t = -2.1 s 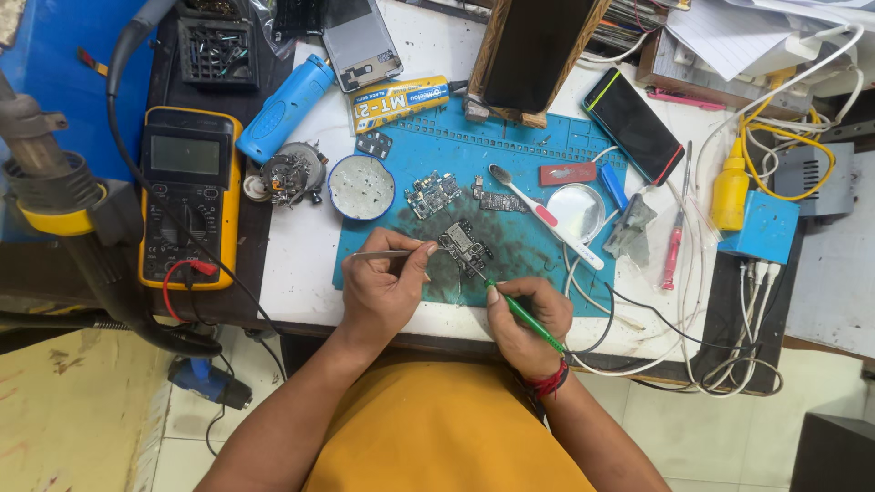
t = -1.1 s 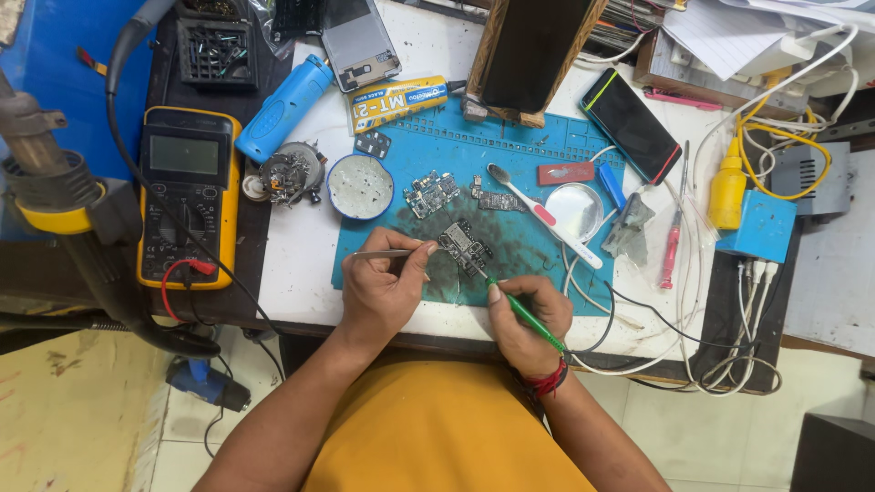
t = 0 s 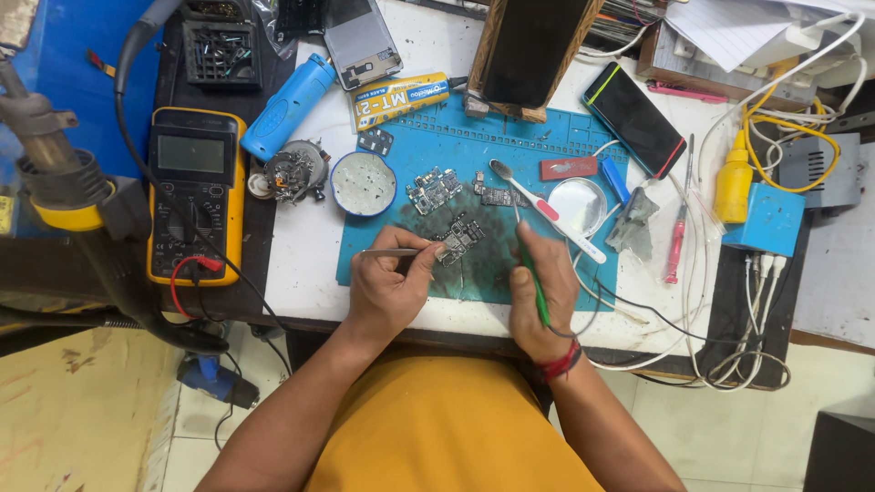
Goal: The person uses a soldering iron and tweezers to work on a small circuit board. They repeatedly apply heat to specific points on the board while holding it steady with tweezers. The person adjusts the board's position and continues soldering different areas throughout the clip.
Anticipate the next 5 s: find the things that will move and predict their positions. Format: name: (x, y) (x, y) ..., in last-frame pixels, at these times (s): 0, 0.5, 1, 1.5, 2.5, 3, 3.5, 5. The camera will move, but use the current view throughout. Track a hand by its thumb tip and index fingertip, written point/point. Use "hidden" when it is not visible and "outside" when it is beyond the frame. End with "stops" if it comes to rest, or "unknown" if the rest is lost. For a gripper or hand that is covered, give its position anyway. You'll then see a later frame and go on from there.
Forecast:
green-handled soldering iron: (535, 284) (528, 318) stops
right hand: (518, 265)/(523, 225) (504, 295)/(511, 294) stops

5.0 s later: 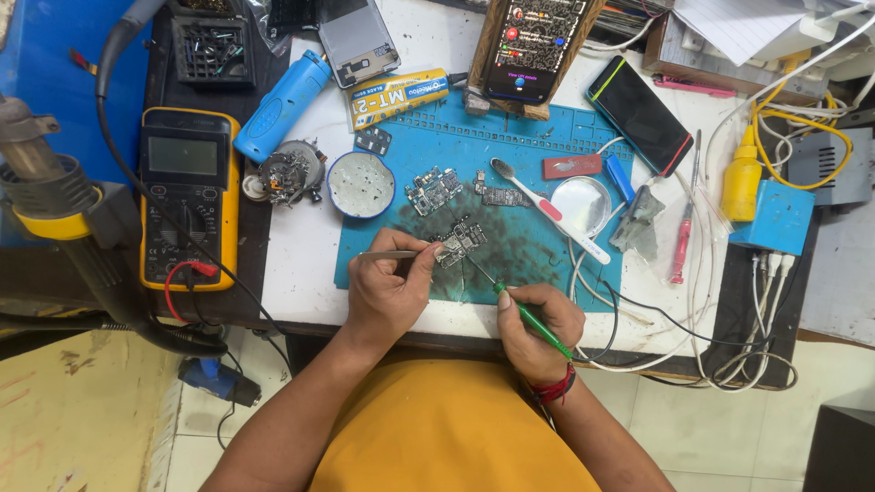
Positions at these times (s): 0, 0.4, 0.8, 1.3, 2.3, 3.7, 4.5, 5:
green-handled soldering iron: (532, 320) (532, 319) (539, 306) (483, 260) (532, 309) stops
metal tweezers: (394, 256) (394, 255) (387, 253) (371, 306) (394, 277) stops
left hand: (439, 248)/(426, 252) (438, 247)/(426, 250) (435, 244)/(425, 239) (411, 291)/(402, 270) (432, 266)/(431, 257) stops
right hand: (506, 293)/(513, 293) (509, 292)/(515, 293) (517, 285)/(520, 263) (469, 253)/(459, 217) (504, 288)/(509, 282) (498, 287)/(503, 281) stops

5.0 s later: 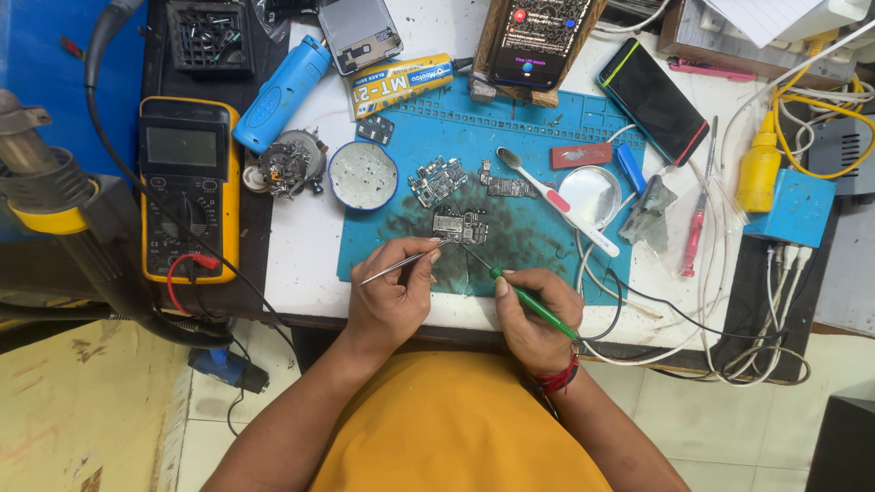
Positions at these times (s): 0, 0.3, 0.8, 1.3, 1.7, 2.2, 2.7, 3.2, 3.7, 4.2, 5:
green-handled soldering iron: (533, 303) (532, 304) (532, 303) (532, 304) (533, 304) (539, 308) (500, 274) (538, 307) (534, 308) stops
right hand: (504, 281)/(508, 276) (504, 282)/(509, 276) (502, 281)/(507, 275) (504, 282)/(508, 276) (504, 282)/(508, 276) (509, 276)/(509, 258) (476, 258)/(483, 215) (510, 284)/(519, 279) (504, 285)/(513, 283) stops

